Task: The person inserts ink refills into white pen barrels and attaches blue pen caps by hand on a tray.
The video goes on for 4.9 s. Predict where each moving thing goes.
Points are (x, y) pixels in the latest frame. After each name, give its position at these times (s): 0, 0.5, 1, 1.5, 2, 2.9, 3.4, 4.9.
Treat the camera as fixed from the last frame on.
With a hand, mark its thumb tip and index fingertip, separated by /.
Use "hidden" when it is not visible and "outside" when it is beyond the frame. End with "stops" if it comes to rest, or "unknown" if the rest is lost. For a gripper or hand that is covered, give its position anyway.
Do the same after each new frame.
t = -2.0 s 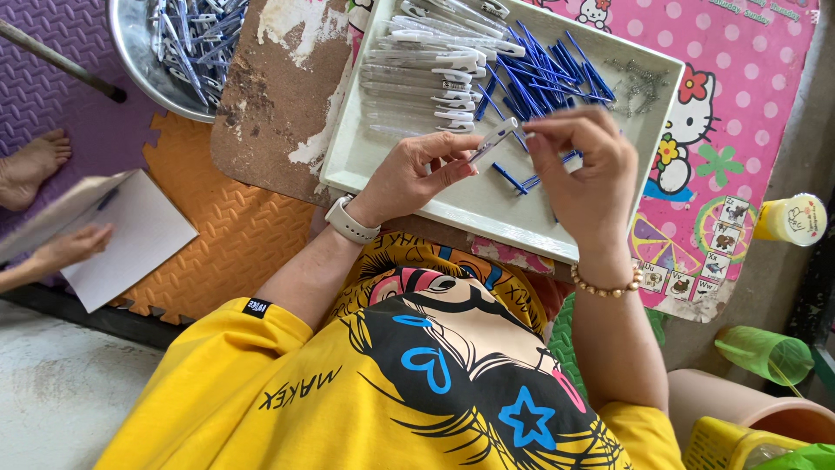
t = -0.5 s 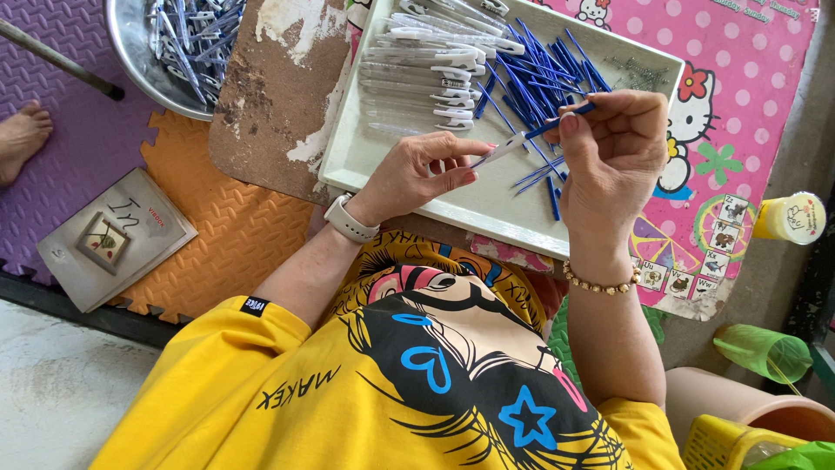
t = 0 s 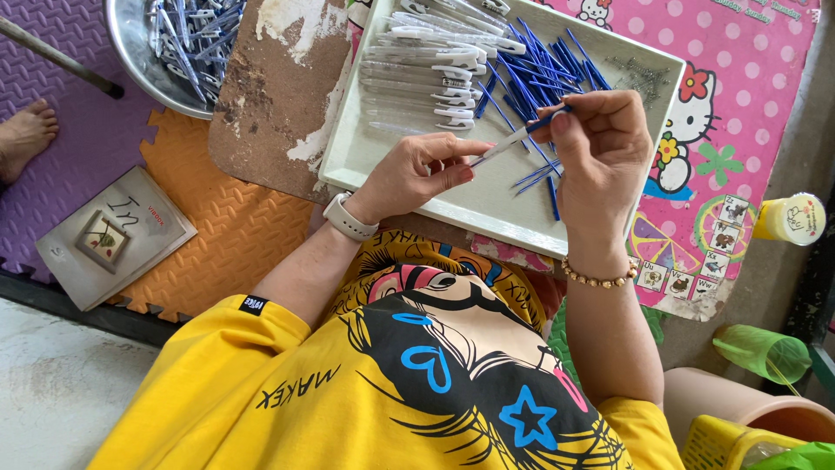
white pen barrel: (485, 155) (484, 158) (480, 166) (482, 164) (482, 164) (344, 102) hidden hidden
blue pen cap: (545, 120) (537, 124) (532, 136) (527, 139) (516, 144) hidden hidden hidden
white pen barrel: hidden (421, 135) (421, 135) (421, 135) (421, 135) (421, 135) (421, 135) (471, 146)
blue ink refill: hidden hidden hidden hidden (614, 164) (614, 164) (614, 164) (648, 133)
left hand: (476, 173)/(492, 144) (472, 176)/(490, 151) (468, 182)/(488, 159) (468, 180)/(487, 159) (470, 179)/(490, 158) (360, 105)/(371, 87) unknown
right hand: (556, 112)/(570, 105) (554, 116)/(558, 109) (545, 131)/(549, 122) (542, 131)/(550, 127) (534, 138)/(534, 134) (554, 184)/(555, 177) (537, 202)/(535, 197) (638, 152)/(638, 131)

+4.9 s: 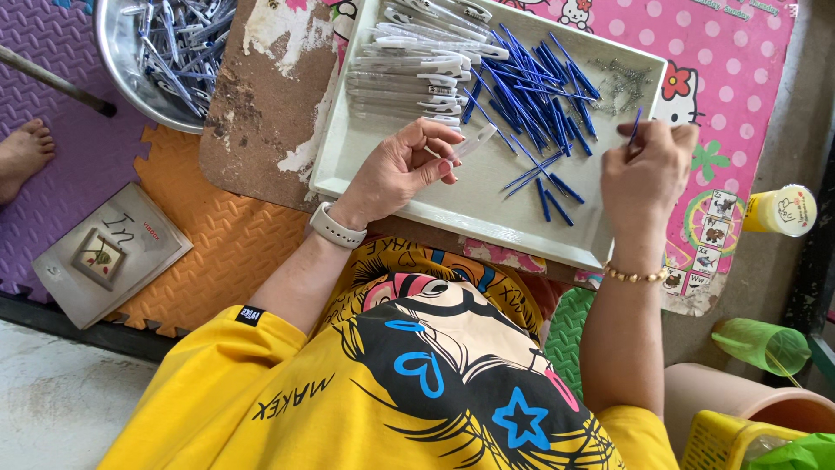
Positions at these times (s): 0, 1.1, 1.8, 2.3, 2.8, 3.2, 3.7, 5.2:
blue ink refill: (633, 133) (601, 114) (546, 132) (562, 136) (557, 132) (562, 127) hidden hidden
blue pen cap: (543, 200) (543, 200) (543, 200) (543, 200) (543, 200) (543, 200) (543, 200) (526, 139)
right hand: (625, 152)/(624, 132) (571, 128)/(578, 114) (497, 132)/(508, 124) (579, 127)/(534, 108) (585, 122)/(539, 100) (589, 114)/(542, 97) (591, 151)/(583, 147) (523, 141)/(554, 121)

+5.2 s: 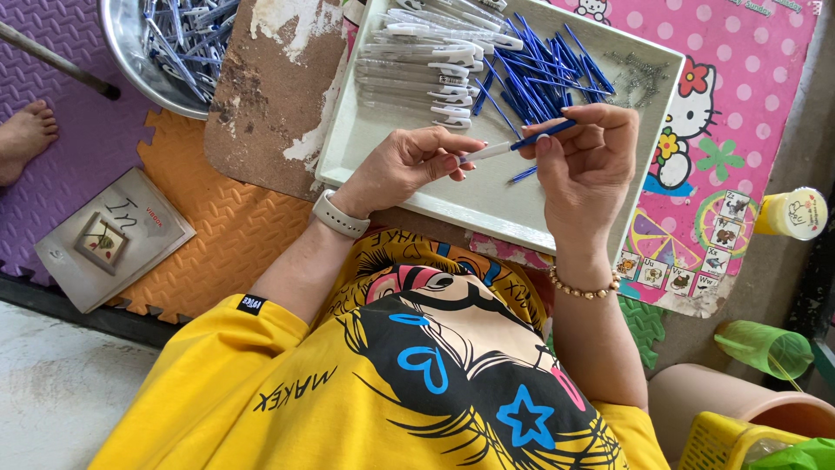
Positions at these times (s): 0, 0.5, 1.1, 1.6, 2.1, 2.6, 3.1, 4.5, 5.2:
white pen barrel: (467, 158) (467, 155) (468, 154) (322, 76) hidden hidden hidden hidden hidden
blue pen cap: (543, 133) (524, 133) (502, 138) hidden hidden hidden hidden hidden hidden
white pen barrel: (417, 116) (417, 116) (417, 116) (417, 116) (417, 116) (422, 121) (476, 134) (479, 156) (477, 151)
blue pen cap: (561, 201) (561, 201) (561, 201) (561, 201) (561, 201) (556, 197) (513, 210) stops
left hand: (462, 162)/(481, 142) (459, 163)/(479, 141) (461, 163)/(479, 140) (332, 74)/(347, 63) outside (434, 131)/(429, 112) (471, 143)/(485, 113) (476, 158)/(494, 139) (472, 148)/(492, 134)
right hand: (539, 135)/(572, 115) (532, 130)/(534, 123) (516, 132)/(513, 128) (620, 175)/(615, 169) (659, 203)/(653, 203) (554, 211)/(559, 197) (637, 110)/(640, 102) (530, 123)/(545, 116) (557, 138)/(553, 123)

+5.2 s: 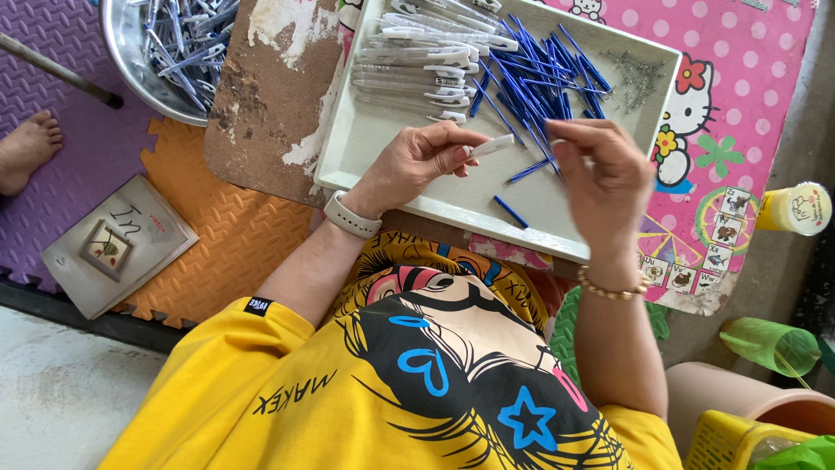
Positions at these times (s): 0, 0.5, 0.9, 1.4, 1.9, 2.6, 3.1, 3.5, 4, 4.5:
blue ink refill: (535, 168) (535, 159) (535, 154) (572, 137) (582, 96) hidden hidden hidden hidden hidden
blue pen cap: (510, 211) (510, 211) (510, 211) (510, 211) (510, 211) (513, 203) (536, 139) (536, 118) (512, 126) (497, 135)
left hand: (468, 151)/(488, 137) (465, 143)/(484, 118) (465, 143)/(483, 117) (463, 145)/(484, 119) (465, 152)/(487, 130) (466, 153)/(488, 131) (468, 158)/(490, 138) stops
right hand: (552, 140)/(548, 125) (522, 168)/(524, 168) (519, 157)/(519, 150) (568, 126)/(577, 113) (546, 112)/(553, 108) (516, 207)/(512, 184) (541, 151)/(531, 132) (527, 134)/(539, 96) (526, 114)/(523, 110) (512, 127)/(508, 121)

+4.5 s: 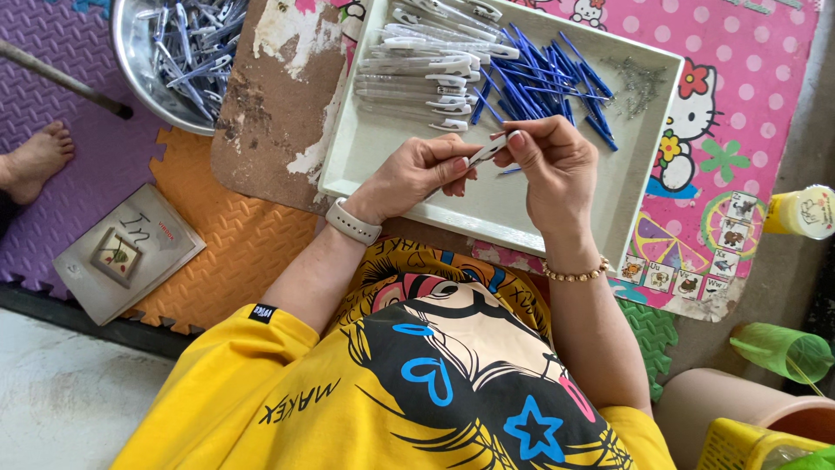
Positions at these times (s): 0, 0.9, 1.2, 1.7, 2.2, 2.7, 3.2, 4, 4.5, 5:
white pen barrel: (470, 162) (489, 152) (489, 153) (486, 155) (483, 157) (295, 99) hidden hidden hidden hidden
white pen barrel: hidden hidden hidden hidden hidden hidden hidden (473, 111) (483, 148) (483, 150)
left hand: (467, 163)/(487, 148) (470, 164)/(491, 148) (469, 165)/(491, 149) (468, 166)/(489, 151) (470, 162)/(489, 158) (300, 79)/(318, 71) (339, 51)/(337, 51) (453, 136)/(457, 113) (474, 169)/(489, 134) (475, 170)/(492, 138)
right hand: (514, 135)/(510, 128) (547, 116)/(538, 115) (546, 115)/(542, 118) (536, 118)/(531, 122) (526, 125)/(520, 123) (519, 207)/(515, 202) (509, 213)/(506, 208) (638, 109)/(635, 107) (618, 113)/(611, 88) (535, 127)/(537, 122)

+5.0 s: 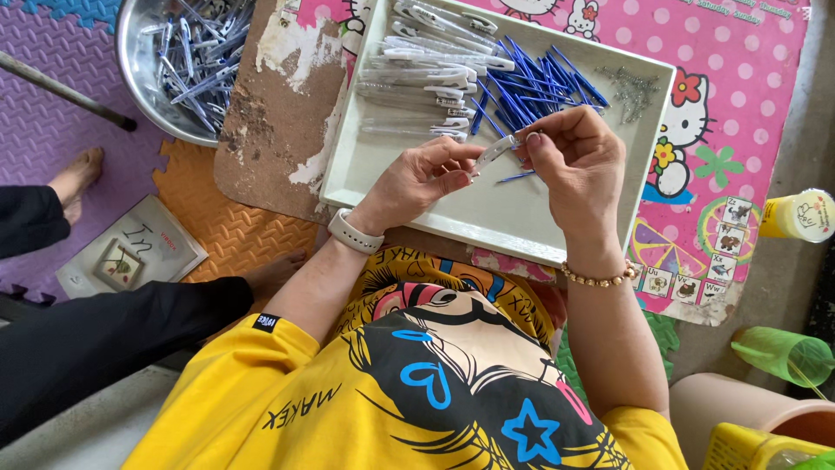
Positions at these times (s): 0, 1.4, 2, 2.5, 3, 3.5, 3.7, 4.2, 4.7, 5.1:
blue ink refill: hidden (516, 150) (583, 111) (547, 119) hidden hidden hidden hidden hidden hidden
blue pen cap: (561, 202) (561, 202) (561, 202) (561, 202) (561, 202) (551, 171) (563, 130) (534, 133) (514, 136) (503, 141)
right hand: (530, 139)/(532, 133) (527, 163)/(522, 132) (578, 107)/(657, 65) (540, 118)/(586, 66) (587, 178)/(584, 164) (569, 164)/(573, 144) (588, 125)/(602, 115) (554, 124)/(567, 112) (530, 122)/(535, 113) (519, 125)/(518, 119)

